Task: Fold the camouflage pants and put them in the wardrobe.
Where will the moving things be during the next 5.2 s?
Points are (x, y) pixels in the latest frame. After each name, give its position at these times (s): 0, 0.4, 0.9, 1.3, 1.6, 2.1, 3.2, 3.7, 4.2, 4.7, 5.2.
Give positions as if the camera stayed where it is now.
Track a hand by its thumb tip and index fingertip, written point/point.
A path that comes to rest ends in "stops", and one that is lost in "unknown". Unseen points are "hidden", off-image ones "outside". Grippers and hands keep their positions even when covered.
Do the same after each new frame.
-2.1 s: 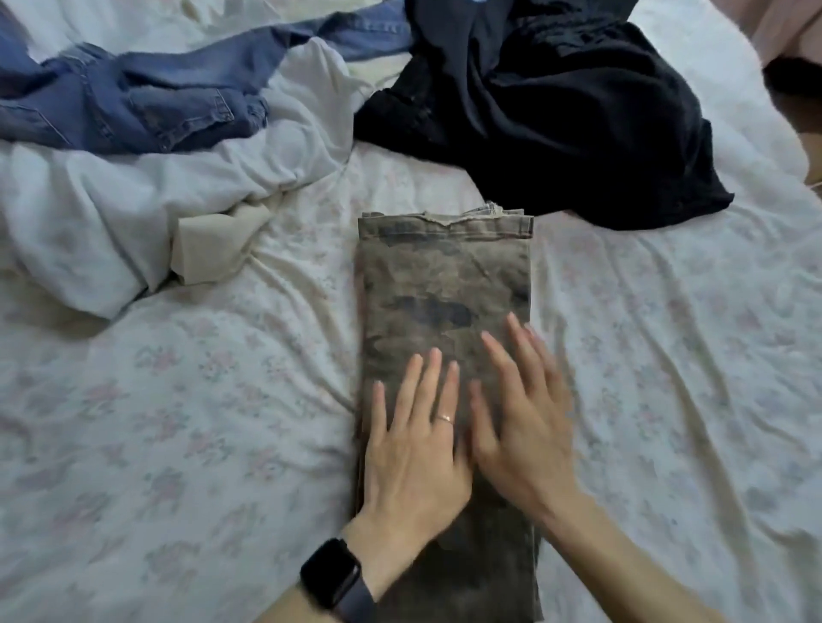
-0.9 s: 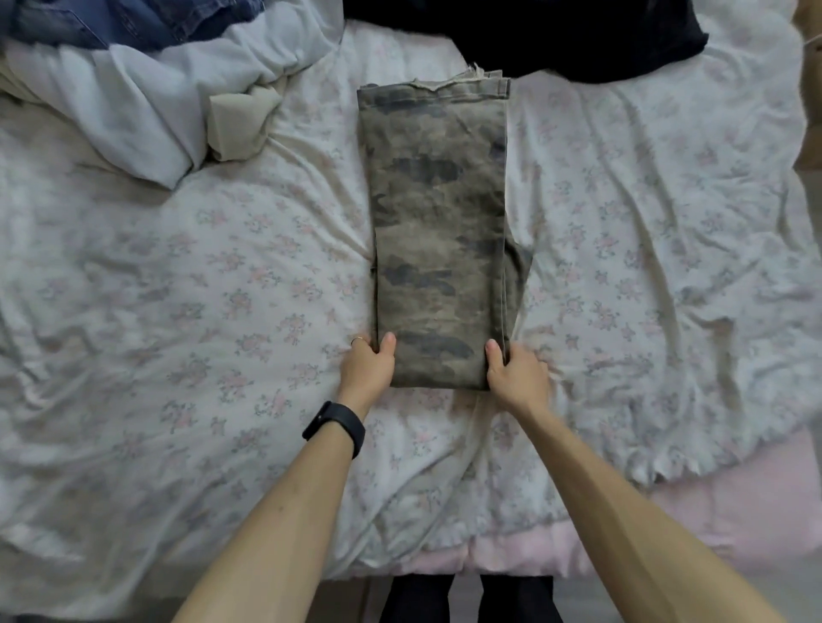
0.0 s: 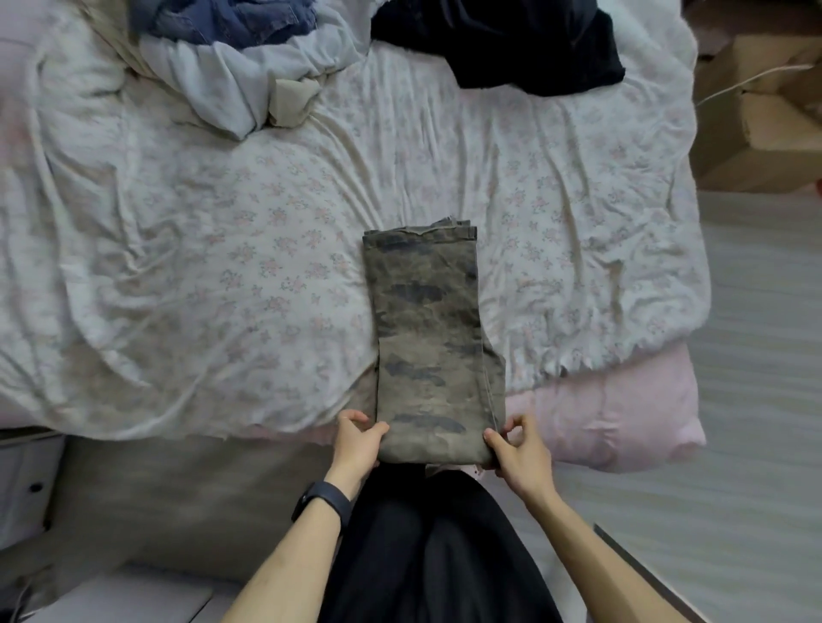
camouflage pants: (430, 344) (426, 296) (425, 278) (420, 274) (423, 280) (431, 280) (421, 267) (421, 267) (421, 272) (415, 261) (405, 267)
left hand: (383, 421)/(369, 420) (367, 305)/(379, 290) (379, 236)/(366, 246) (414, 249)/(408, 221) (408, 249)/(404, 225) (433, 231)/(410, 234) (415, 267)/(407, 240) (404, 262)/(392, 236) (372, 275)/(363, 261) (358, 267)/(347, 241) (342, 344)/(289, 282)
right hand: (487, 432)/(505, 435) (483, 289)/(478, 287) (447, 222)/(458, 230) (428, 255)/(435, 224) (442, 257)/(452, 233) (462, 317)/(495, 317) (443, 218)/(458, 199) (455, 280)/(470, 256) (471, 281)/(479, 251) (470, 273)/(484, 232) (481, 253)/(479, 165)

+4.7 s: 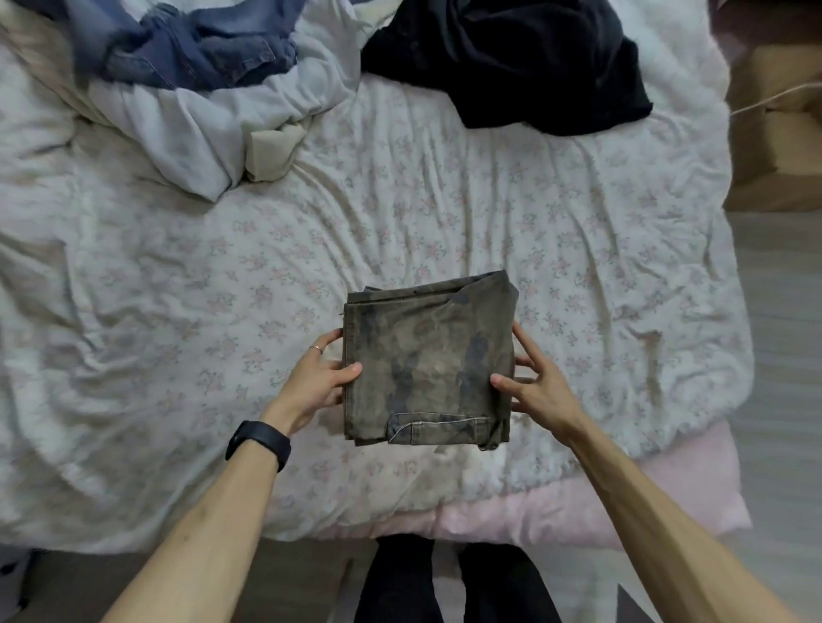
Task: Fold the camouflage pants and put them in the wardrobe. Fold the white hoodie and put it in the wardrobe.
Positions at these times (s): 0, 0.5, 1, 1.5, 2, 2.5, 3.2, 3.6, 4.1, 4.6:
camouflage pants: (428, 362) (435, 476) hidden hidden hidden hidden hidden hidden hidden hidden
left hand: (359, 367)/(345, 332) (348, 544)/(273, 490) unknown
right hand: (494, 375)/(507, 322) (528, 422)/(528, 324) unknown

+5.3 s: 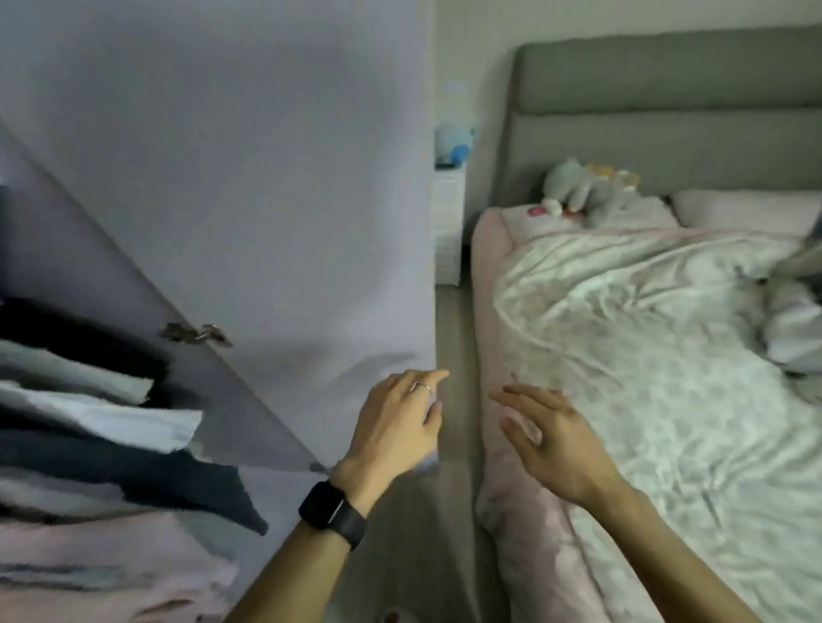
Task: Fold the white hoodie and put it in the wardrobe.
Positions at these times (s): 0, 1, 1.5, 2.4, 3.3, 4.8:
white hoodie with dog print: (794, 321) (794, 321) (794, 321) outside outside outside
left hand: (437, 402)/(445, 369) outside (816, 379)/outside outside outside (665, 432)/(668, 426)
right hand: (506, 426)/(492, 400) outside (769, 440)/(796, 447) outside outside outside

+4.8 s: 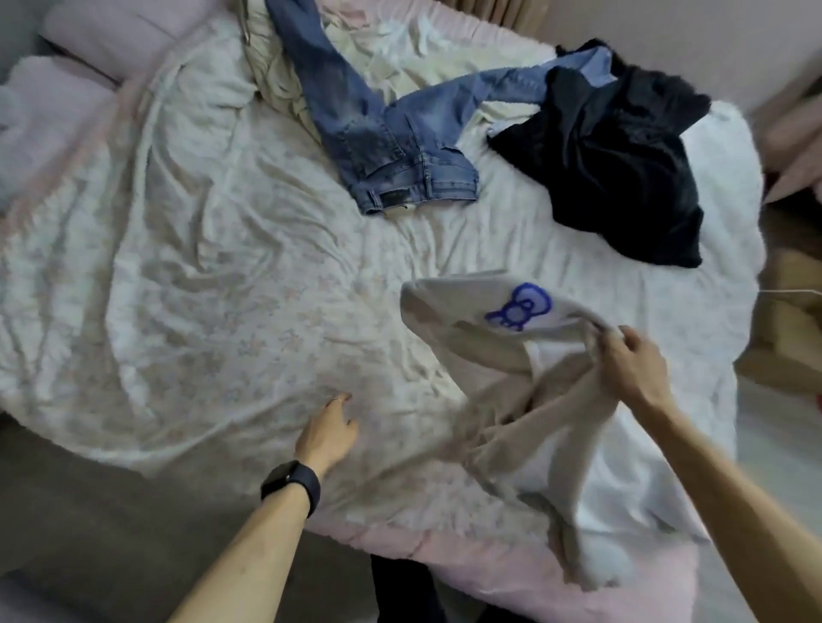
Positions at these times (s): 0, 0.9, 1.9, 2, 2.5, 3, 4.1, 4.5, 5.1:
white hoodie with dog print: (559, 417) (621, 444) outside outside hidden hidden (583, 523) (540, 496) (557, 375)
left hand: (353, 414)/(348, 390) (588, 360)/(570, 370) outside unknown
right hand: (608, 335)/(601, 356) (674, 446)/(671, 444) outside unknown

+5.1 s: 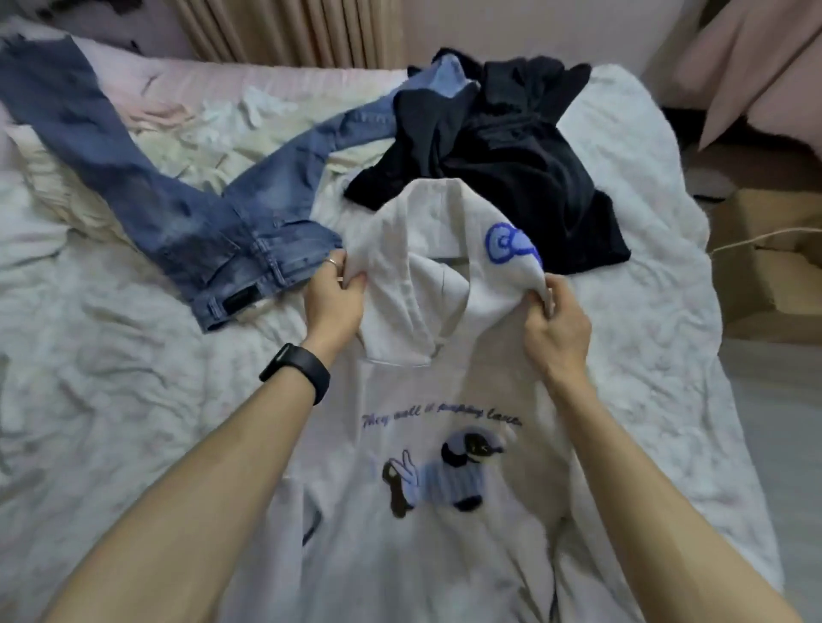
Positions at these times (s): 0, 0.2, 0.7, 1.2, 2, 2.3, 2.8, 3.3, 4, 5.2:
white hoodie with dog print: (437, 469) (435, 405) (437, 452) (436, 482) (601, 485) (534, 473) (495, 498) (483, 543) (471, 565) (389, 547)
left hand: (366, 273)/(363, 267) (373, 230)/(358, 211) (398, 462)/(393, 429) (480, 525)/(488, 468) (681, 403)/(692, 360) (609, 519)/(610, 474) outside outside outside outside
right hand: (532, 293)/(527, 282) (506, 250)/(526, 226) (475, 484)/(482, 448) (554, 618)/(630, 619) outside (676, 579)/(675, 572) outside outside outside (189, 548)/(194, 508)

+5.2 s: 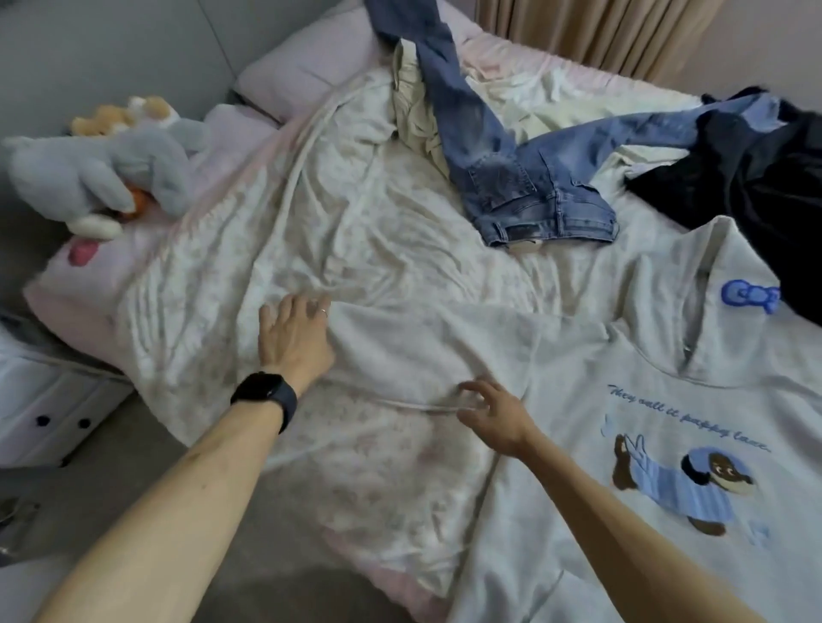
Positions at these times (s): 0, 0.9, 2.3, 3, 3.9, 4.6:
white hoodie with dog print: (661, 495) (575, 375) (675, 502) (668, 502) stops
left hand: (316, 336)/(322, 292) (295, 323)/(300, 339) (707, 550)/(714, 487) (564, 490)/(568, 436) (544, 404)/(548, 359) (691, 516)/(703, 476)
right hand: (460, 411)/(459, 384) (330, 310)/(345, 290) outside (712, 608)/(725, 575) (578, 382)/(600, 360) (752, 593)/(760, 573)

